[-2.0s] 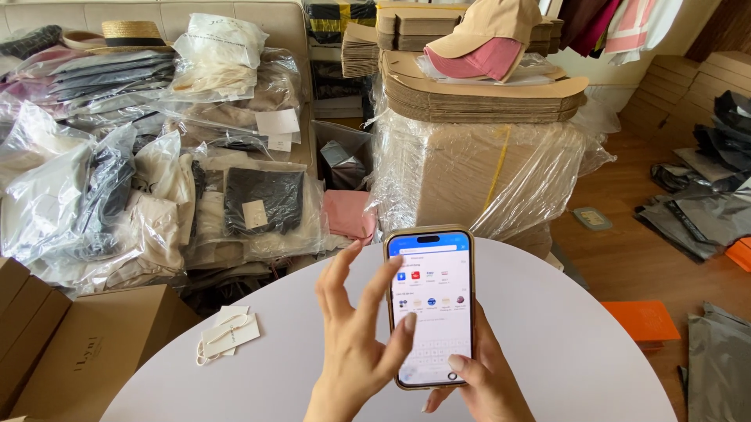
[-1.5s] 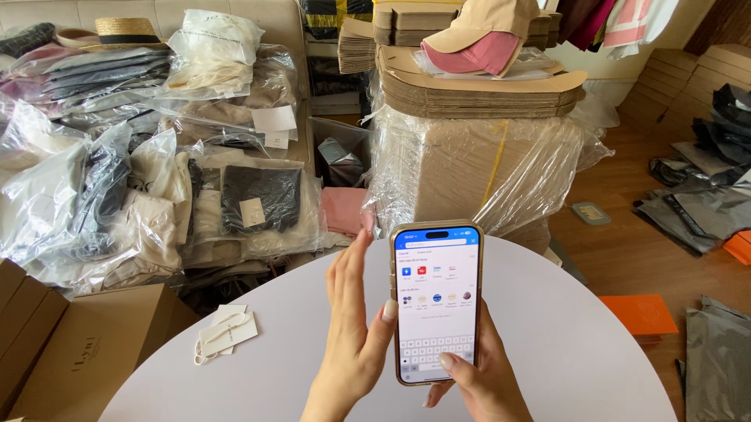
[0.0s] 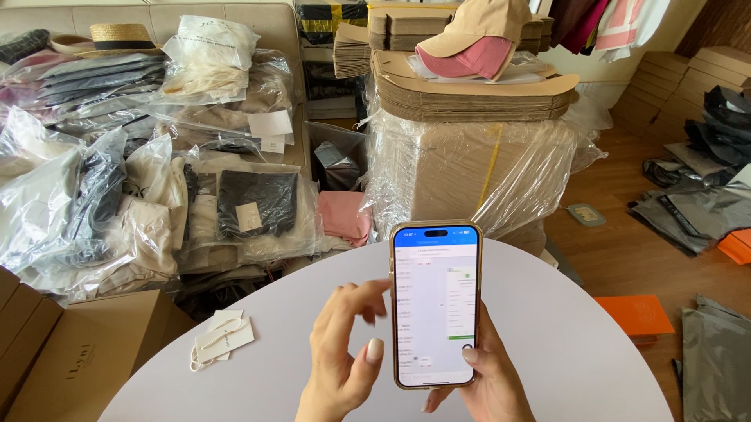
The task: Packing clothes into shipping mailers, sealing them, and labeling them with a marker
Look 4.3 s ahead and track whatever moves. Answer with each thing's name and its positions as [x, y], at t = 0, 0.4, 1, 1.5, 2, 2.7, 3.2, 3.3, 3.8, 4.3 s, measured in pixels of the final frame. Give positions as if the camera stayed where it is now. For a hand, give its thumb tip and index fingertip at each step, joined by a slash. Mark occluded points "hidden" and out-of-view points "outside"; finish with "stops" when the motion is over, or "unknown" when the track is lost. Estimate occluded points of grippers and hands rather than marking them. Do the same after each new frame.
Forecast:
left hand: [376, 341]/[386, 291] [389, 341]/[407, 281] [401, 365]/[418, 364] [397, 354]/[418, 303] [400, 356]/[419, 300] [391, 348]/[413, 303] [394, 352]/[415, 301] [394, 350]/[416, 314] [393, 346]/[408, 289] [395, 349]/[409, 287]
right hand: [462, 354]/[446, 286] [481, 333]/[447, 283] stops

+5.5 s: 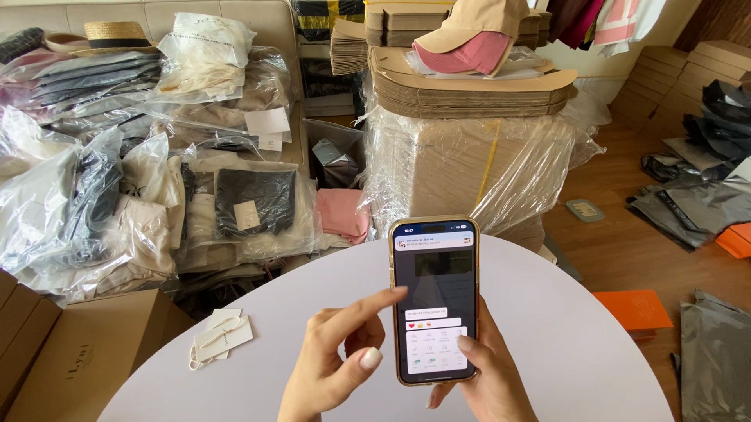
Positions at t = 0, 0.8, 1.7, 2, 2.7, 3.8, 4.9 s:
smartphone in gold-edged case: [434, 301] [423, 305] [420, 309] [422, 309] [420, 309] [431, 303] [463, 297]
left hand: [378, 350]/[402, 295] [367, 319]/[371, 273] [377, 326]/[390, 277] [377, 348]/[386, 296] [401, 352]/[406, 304] [387, 346]/[404, 300] [455, 367]/[450, 295]
right hand: [458, 340]/[440, 288] [429, 364]/[445, 281] [431, 372]/[437, 287] [434, 371]/[439, 287] [435, 367]/[438, 285] [443, 381]/[447, 280] [462, 349]/[472, 283]

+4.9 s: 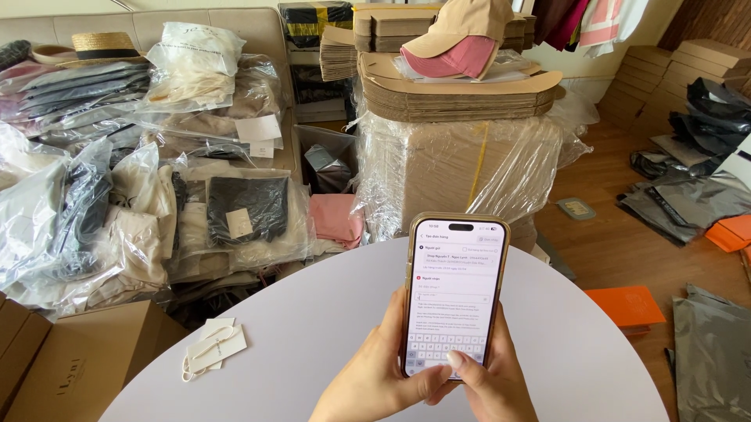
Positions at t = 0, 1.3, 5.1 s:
smartphone in gold-edged case: [452, 299] [435, 304] [440, 298]
left hand: [444, 368]/[439, 297] [408, 318]/[408, 333] [355, 417]/outside
right hand: [451, 350]/[462, 284] [453, 346]/[444, 286] [437, 357]/[439, 307]

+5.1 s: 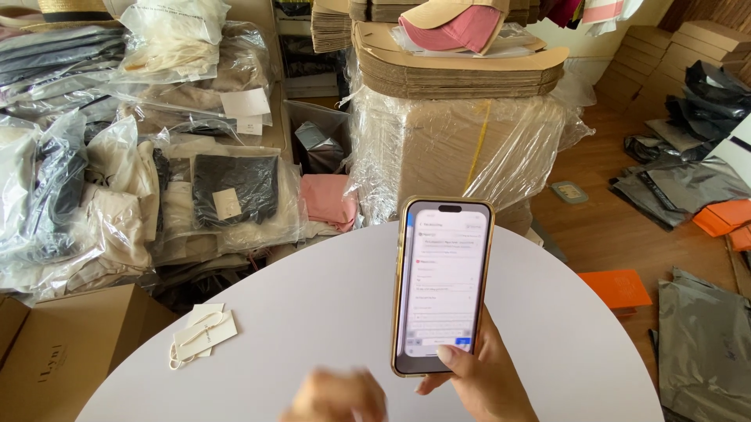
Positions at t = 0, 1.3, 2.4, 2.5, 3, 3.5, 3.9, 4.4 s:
left hand: outside [423, 334]/[430, 319] [411, 323]/[424, 324] [405, 317]/[427, 315] [399, 315]/[415, 284] [401, 348]/[413, 302] [386, 356]/[406, 306] [387, 360]/[398, 296]
right hand: [439, 349]/[440, 295] [465, 343]/[440, 290] [457, 351]/[437, 297] [448, 385]/[434, 292] [434, 360]/[437, 301] [443, 365]/[439, 296] stops

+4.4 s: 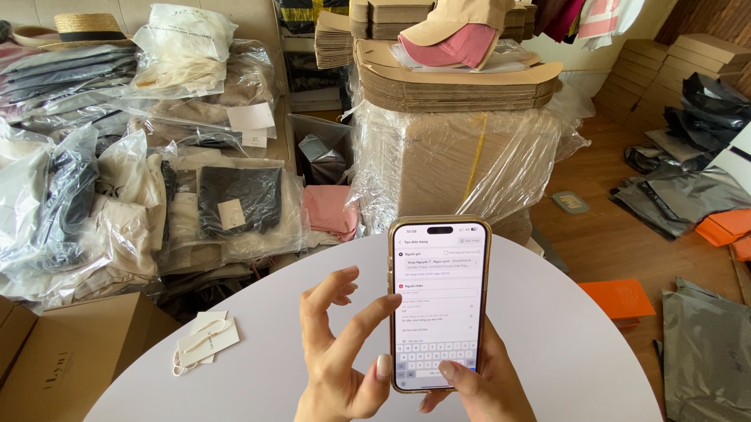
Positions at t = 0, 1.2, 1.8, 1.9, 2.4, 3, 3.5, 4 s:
left hand: [382, 357]/[393, 298] [386, 362]/[399, 304] [374, 360]/[388, 295] [377, 361]/[392, 296] [378, 363]/[394, 297] [377, 360]/[388, 297] [370, 349]/[406, 322] [380, 345]/[412, 310]
right hand: [441, 366]/[437, 301] [439, 367]/[438, 300] [452, 359]/[439, 296] [453, 359]/[438, 297] [462, 343]/[440, 297] [465, 330]/[428, 303] [480, 323]/[433, 299] [475, 324]/[432, 301]

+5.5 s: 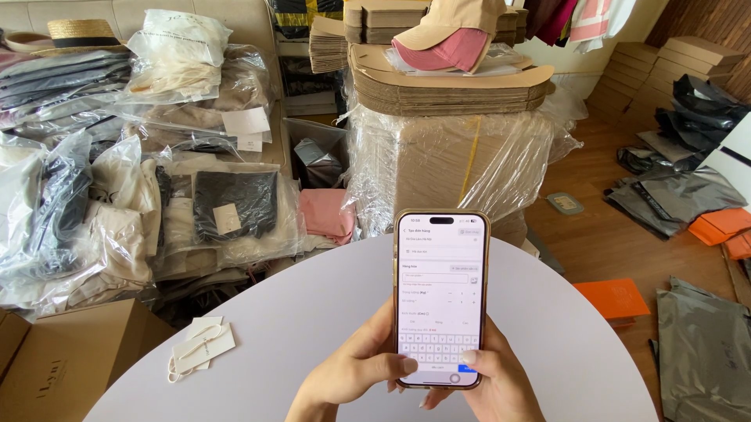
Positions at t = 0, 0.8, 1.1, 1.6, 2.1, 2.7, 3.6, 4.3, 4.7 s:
left hand: [412, 365]/[434, 300] [438, 373]/[442, 301] [439, 366]/[446, 304] [438, 337]/[437, 292] [423, 357]/[439, 295] [427, 340]/[443, 290] [430, 386]/[449, 293] [437, 378]/[443, 283] [438, 374]/[447, 286]
right hand: [461, 354]/[438, 298] [446, 352]/[444, 303] [448, 349]/[442, 305] [452, 352]/[438, 296] [459, 350]/[443, 300] [454, 353]/[443, 302] [453, 361]/[444, 302] [442, 354]/[443, 301] [460, 347]/[448, 295]

